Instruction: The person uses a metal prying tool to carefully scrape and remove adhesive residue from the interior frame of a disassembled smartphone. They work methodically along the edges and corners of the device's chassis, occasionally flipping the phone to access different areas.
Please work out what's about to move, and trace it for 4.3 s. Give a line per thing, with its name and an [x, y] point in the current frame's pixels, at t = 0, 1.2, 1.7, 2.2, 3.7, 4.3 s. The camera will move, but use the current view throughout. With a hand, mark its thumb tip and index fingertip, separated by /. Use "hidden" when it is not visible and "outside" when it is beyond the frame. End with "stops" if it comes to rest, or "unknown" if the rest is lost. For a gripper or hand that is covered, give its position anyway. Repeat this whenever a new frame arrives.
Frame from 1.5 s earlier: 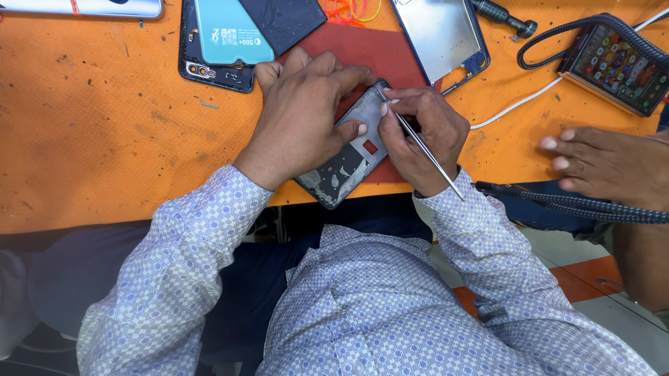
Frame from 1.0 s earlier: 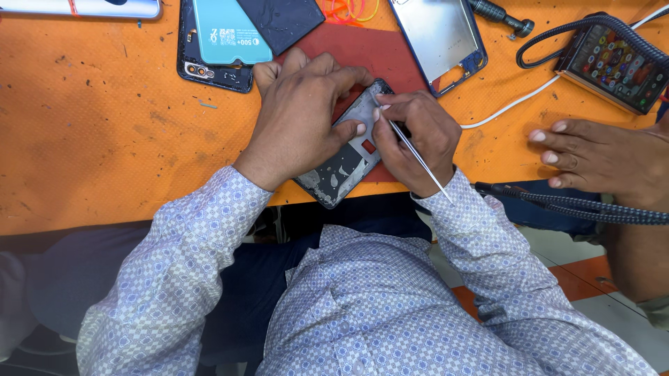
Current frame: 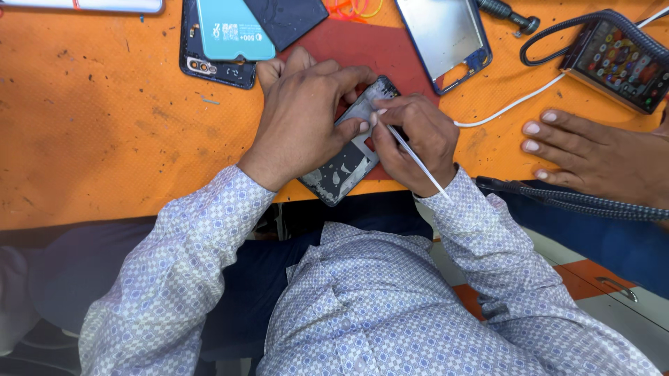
thin metal prying tool: [411, 153] [409, 152] [412, 151] [399, 156] [389, 173] [390, 164]
left hand: [367, 125]/[374, 79] [360, 134]/[355, 91] [361, 135]/[342, 108] [356, 133]/[337, 115] [351, 150]/[331, 117] [348, 148]/[334, 112]
right hand: [377, 118]/[388, 121] [376, 114]/[385, 116] [373, 112]/[384, 116] [362, 124]/[377, 127] [357, 140]/[366, 141] [355, 145]/[365, 143]

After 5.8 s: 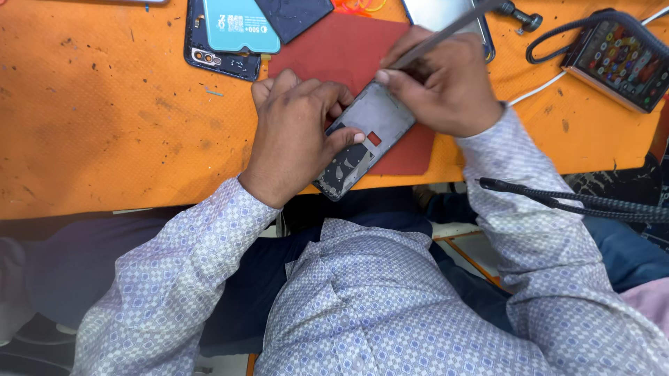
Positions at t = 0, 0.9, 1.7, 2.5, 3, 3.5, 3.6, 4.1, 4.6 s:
grey smartphone chassis: [363, 138] [382, 120] stops
thin metal prying tool: [434, 40] [453, 103] [460, 101] [429, 132] [392, 112] stops
left hand: [362, 137]/[348, 108] [364, 113]/[365, 126] [337, 162]/[335, 143] [334, 153]/[313, 123] [333, 153]/[315, 124] [332, 153]/[314, 117] [332, 152]/[314, 118] [331, 153]/[316, 120] [329, 148]/[315, 122]
right hand: [379, 71]/[387, 64] [429, 121]/[419, 107] [424, 108]/[422, 95] [383, 144]/[378, 127] [353, 117]/[351, 100] [340, 109]/[347, 103] stops

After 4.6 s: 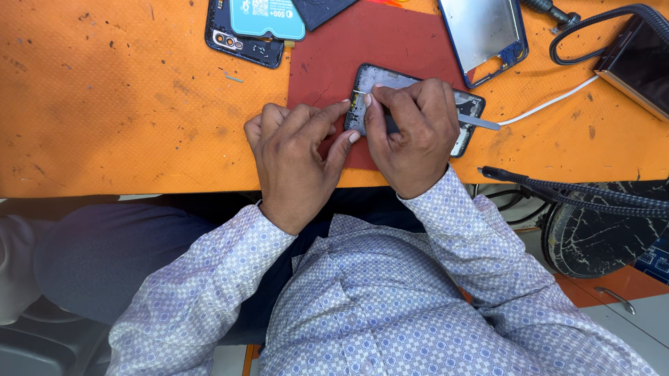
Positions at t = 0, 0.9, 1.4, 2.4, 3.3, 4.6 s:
right hand: [370, 99]/[379, 91] [367, 108]/[374, 102] [373, 97]/[379, 92] [369, 105]/[374, 96] [366, 112]/[373, 109] [372, 118]/[376, 108]

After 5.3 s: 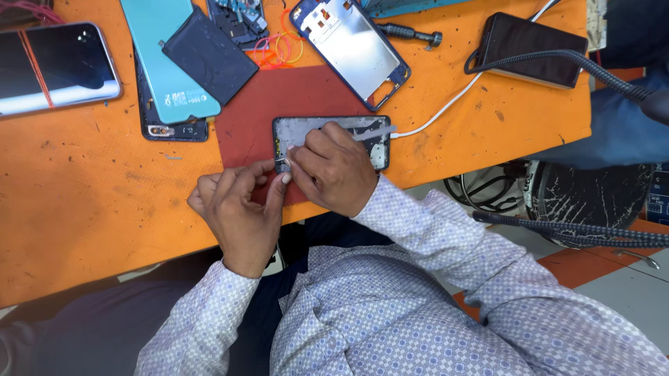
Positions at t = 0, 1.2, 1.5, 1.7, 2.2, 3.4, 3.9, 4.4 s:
grey smartphone chassis: [331, 144] [379, 127] [379, 126] [379, 127] [378, 127] [367, 123] stops
thin metal prying tool: [340, 143] [381, 128] [384, 124] [386, 122] [384, 124] [375, 118] [375, 122] [374, 124]
left hand: [285, 179]/[271, 170] [313, 154]/[314, 140] [309, 154]/[314, 142] [310, 155]/[310, 146] [318, 154]/[311, 155] [310, 151]/[301, 140] stops
right hand: [293, 164]/[294, 155] [333, 146]/[335, 139] [335, 142]/[340, 135] [339, 141]/[343, 133] [337, 141]/[340, 133] [328, 129]/[332, 121] [328, 132]/[329, 123] [327, 133]/[328, 126]

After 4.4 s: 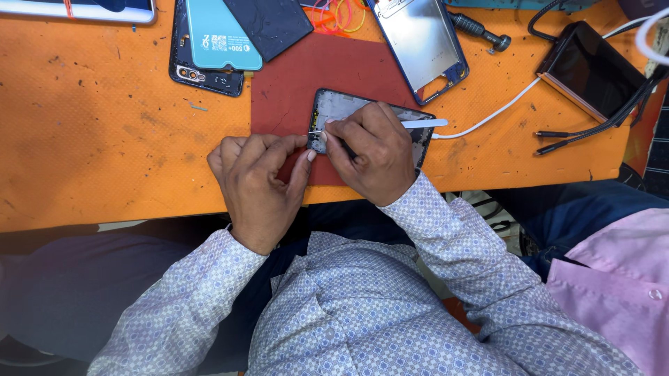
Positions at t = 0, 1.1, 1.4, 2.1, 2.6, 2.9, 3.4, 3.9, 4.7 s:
right hand: [329, 134]/[331, 127] [325, 141]/[328, 134] [327, 141]/[331, 133] [336, 148]/[339, 139] [334, 148]/[338, 140] [327, 144]/[336, 141] [326, 145]/[333, 139] [328, 142]/[333, 136] [340, 141]/[343, 133]

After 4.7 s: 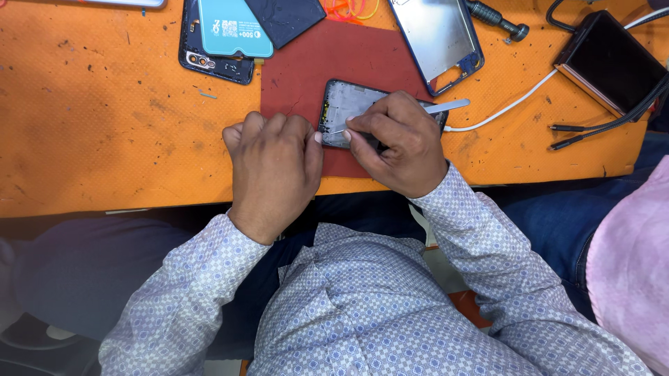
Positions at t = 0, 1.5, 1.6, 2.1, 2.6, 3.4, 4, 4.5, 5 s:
left hand: [316, 137]/[306, 143] [323, 144]/[331, 137] [320, 152]/[331, 142] [326, 151]/[334, 143] [321, 145]/[324, 138] [329, 151]/[319, 153] [336, 146]/[325, 146] [307, 119]/[287, 121] [345, 163]/[319, 94]
right hand: [350, 133]/[354, 124] [366, 117]/[370, 111] [367, 117]/[371, 111] [367, 117]/[370, 110] [367, 117]/[371, 111] [369, 118]/[374, 110] [370, 117]/[374, 109] [369, 116]/[373, 110] [359, 123]/[363, 113]

